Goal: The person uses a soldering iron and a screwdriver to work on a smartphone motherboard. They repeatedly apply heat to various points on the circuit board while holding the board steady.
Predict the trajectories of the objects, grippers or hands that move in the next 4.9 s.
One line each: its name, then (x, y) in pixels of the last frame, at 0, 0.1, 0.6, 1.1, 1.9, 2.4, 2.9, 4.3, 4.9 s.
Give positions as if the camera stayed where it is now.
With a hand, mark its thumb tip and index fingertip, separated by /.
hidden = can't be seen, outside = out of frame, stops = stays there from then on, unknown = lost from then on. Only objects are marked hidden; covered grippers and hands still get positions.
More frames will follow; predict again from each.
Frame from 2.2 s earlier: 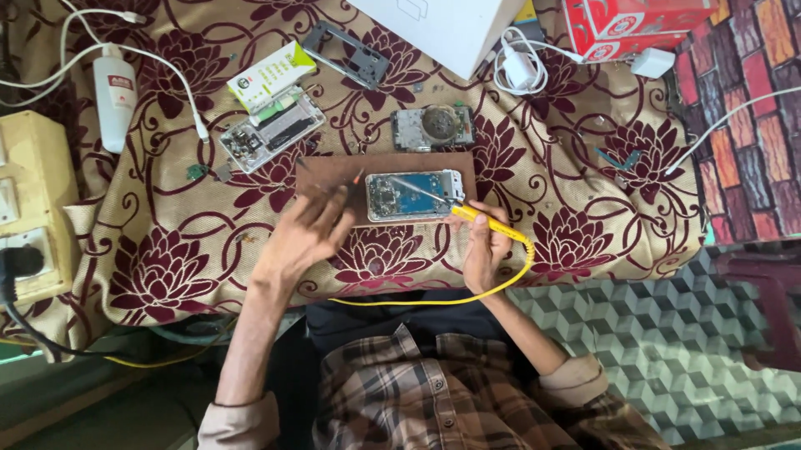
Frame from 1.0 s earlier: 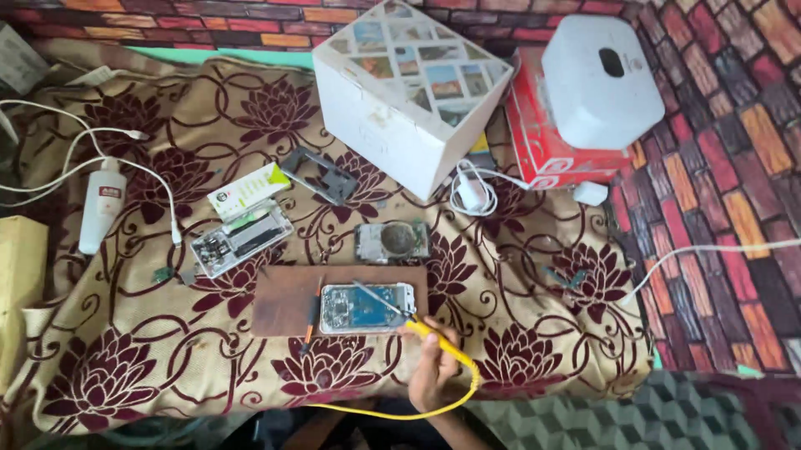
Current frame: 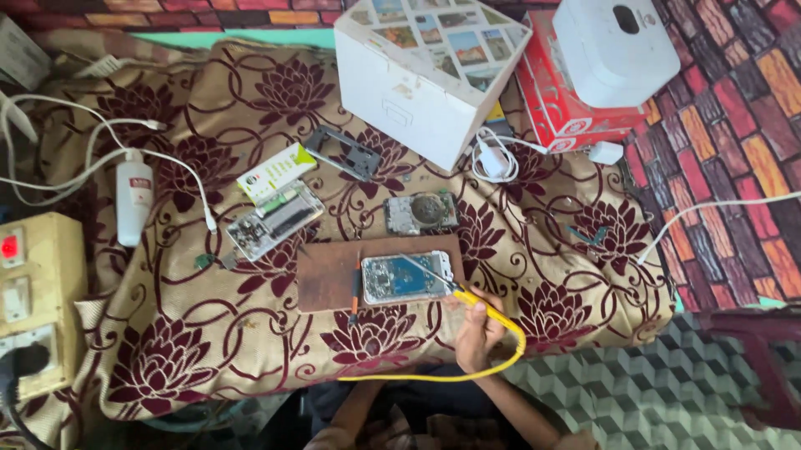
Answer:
yellow soldering iron: (468, 297) (472, 297) (474, 305) (481, 309) (499, 304) (495, 303) (502, 292) (479, 289) (472, 290)
black and orange screwdriver: (355, 289) (355, 289) (355, 289) (355, 289) (355, 289) (375, 291) (336, 308) (346, 287) (340, 289)
left hand: (407, 346)/(404, 332) (406, 348)/(403, 334) (412, 353)/(408, 338) (422, 360)/(419, 344) outside/(465, 426) (378, 319)/(368, 305) (336, 307)/(337, 305) (334, 290)/(345, 281) (326, 289)/(339, 282)
right hand: (482, 297)/(474, 279) (486, 296)/(477, 279) (485, 307)/(476, 292) (488, 304)/(481, 287) (517, 306)/(501, 291) (511, 307)/(500, 291) (523, 293)/(509, 283) (497, 289)/(482, 283) (490, 288)/(477, 285)

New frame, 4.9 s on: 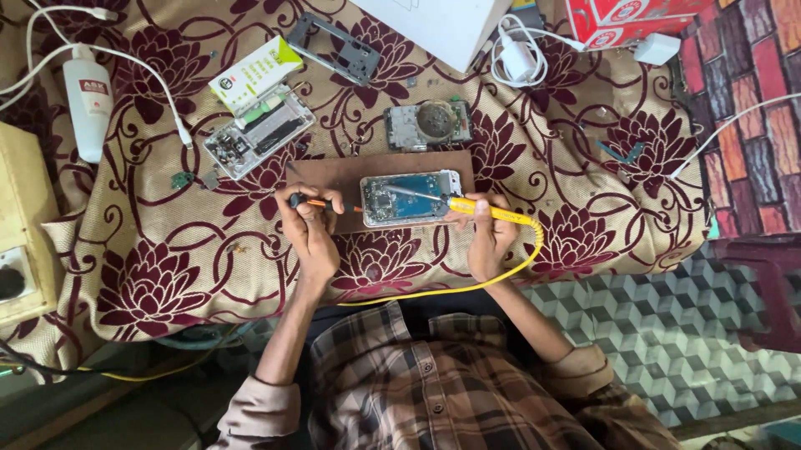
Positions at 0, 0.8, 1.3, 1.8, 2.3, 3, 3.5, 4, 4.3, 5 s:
yellow soldering iron: (462, 205) (437, 186) (437, 160) (431, 172) (446, 168) (454, 232) (460, 220) (464, 219) (465, 221) (490, 205)
left hand: (299, 201)/(314, 195) (298, 207)/(310, 199) (306, 199)/(318, 195) (308, 199)/(318, 194) (313, 201)/(323, 194) stops
right hand: (481, 203)/(468, 200) (436, 175)/(453, 195) (417, 153)/(433, 169) (423, 163)/(433, 175) (447, 156)/(456, 174) (454, 240)/(457, 229) (466, 228)/(465, 214) (476, 224)/(470, 212) (474, 233)/(469, 218) (518, 207)/(490, 205)

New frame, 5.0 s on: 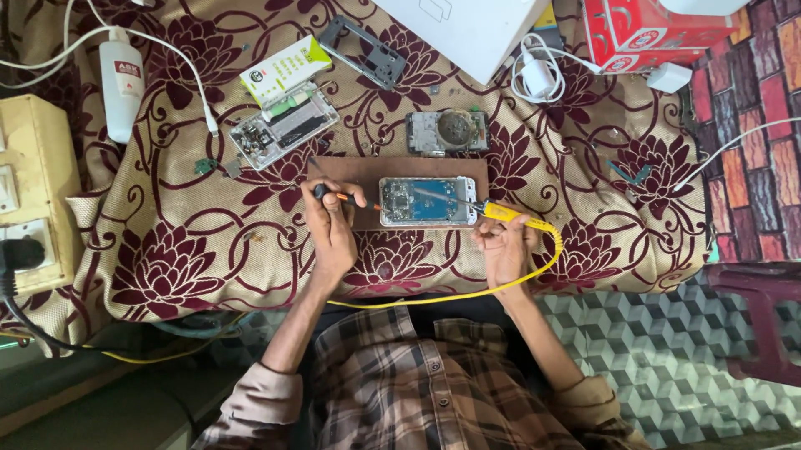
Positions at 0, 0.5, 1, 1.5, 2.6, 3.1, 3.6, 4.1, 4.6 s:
yellow soldering iron: (496, 212) (506, 185) (491, 168) (487, 167) (499, 158) (514, 166) (503, 161) (518, 193) (491, 209)
right hand: (524, 217)/(496, 213) (516, 192)/(512, 184) (497, 169)/(497, 165) (488, 170)/(490, 161) (511, 156)/(502, 159) (524, 165)/(515, 167) (506, 166)/(504, 156) (554, 198)/(522, 187) (517, 212)/(496, 203)

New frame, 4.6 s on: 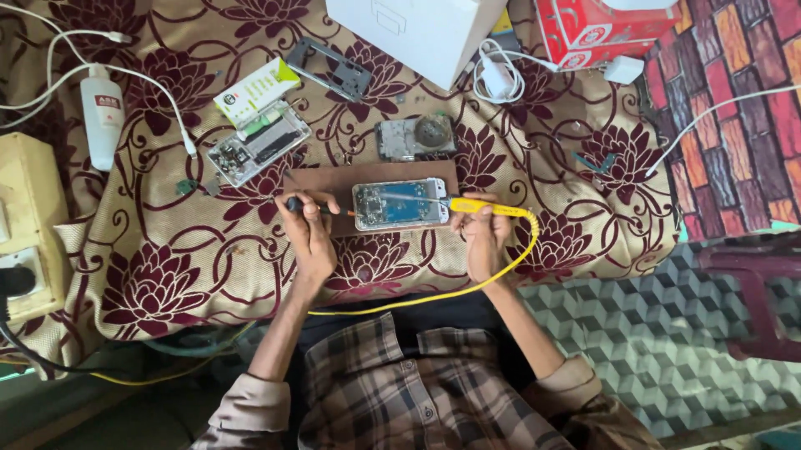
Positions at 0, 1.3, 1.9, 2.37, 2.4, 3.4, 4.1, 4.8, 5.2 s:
yellow soldering iron: (463, 205) (451, 209) (442, 202) (436, 187) (435, 187) (442, 195) (461, 207) (451, 207) (434, 184)
right hand: (487, 205)/(468, 199) (470, 198)/(455, 197) (453, 190)/(448, 197) (441, 177)/(452, 193) (439, 176)/(452, 192) (449, 181)/(456, 202) (482, 199)/(470, 202) (467, 198)/(469, 211) (434, 170)/(449, 191)

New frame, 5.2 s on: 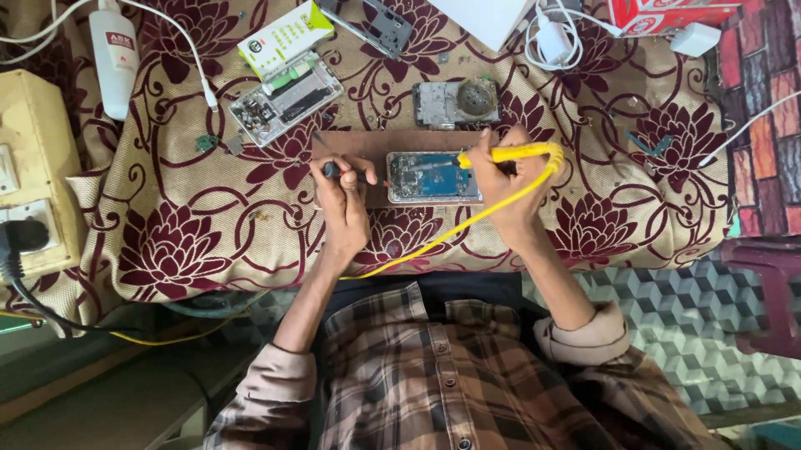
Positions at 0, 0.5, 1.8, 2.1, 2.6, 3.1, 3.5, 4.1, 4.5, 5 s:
yellow soldering iron: (476, 157) (491, 176) (511, 189) (502, 202) (497, 204) (491, 209) (488, 221) (482, 225) stops
right hand: (477, 141)/(491, 166) (506, 165)/(504, 181) (539, 184)/(517, 183) (524, 197)/(515, 194) (513, 205)/(507, 199) (504, 211)/(501, 205) (498, 229)/(504, 216) (491, 234)/(497, 222) stops

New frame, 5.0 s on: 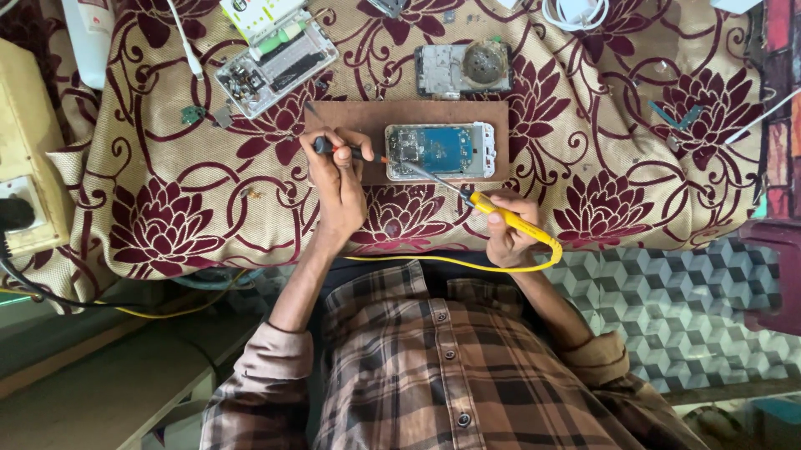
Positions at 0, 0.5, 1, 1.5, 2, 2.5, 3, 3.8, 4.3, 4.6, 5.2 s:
yellow soldering iron: (483, 204) (487, 208) (483, 205) (487, 208) (481, 202) (482, 203) (485, 199) (491, 184) (491, 181) (491, 178) (492, 172)
black and orange screwdriver: (342, 150) (341, 150) (342, 150) (342, 150) (343, 149) (341, 151) (341, 152) (349, 169) (348, 162) stops
left hand: (339, 145)/(342, 145) (338, 144)/(341, 145) (338, 143)/(342, 144) (338, 145)/(342, 146) (337, 143)/(343, 143) (337, 145)/(342, 144) (335, 147)/(342, 147) (344, 167)/(349, 163) (343, 159)/(348, 158) stops
right hand: (493, 214)/(500, 200) (495, 216)/(504, 205) (491, 216)/(498, 203) (495, 218)/(504, 206) (489, 212)/(497, 202) (489, 210)/(497, 198) (492, 209)/(496, 196) (517, 182)/(500, 180) (514, 181)/(500, 176) (513, 180)/(499, 174) (516, 171)/(499, 169)

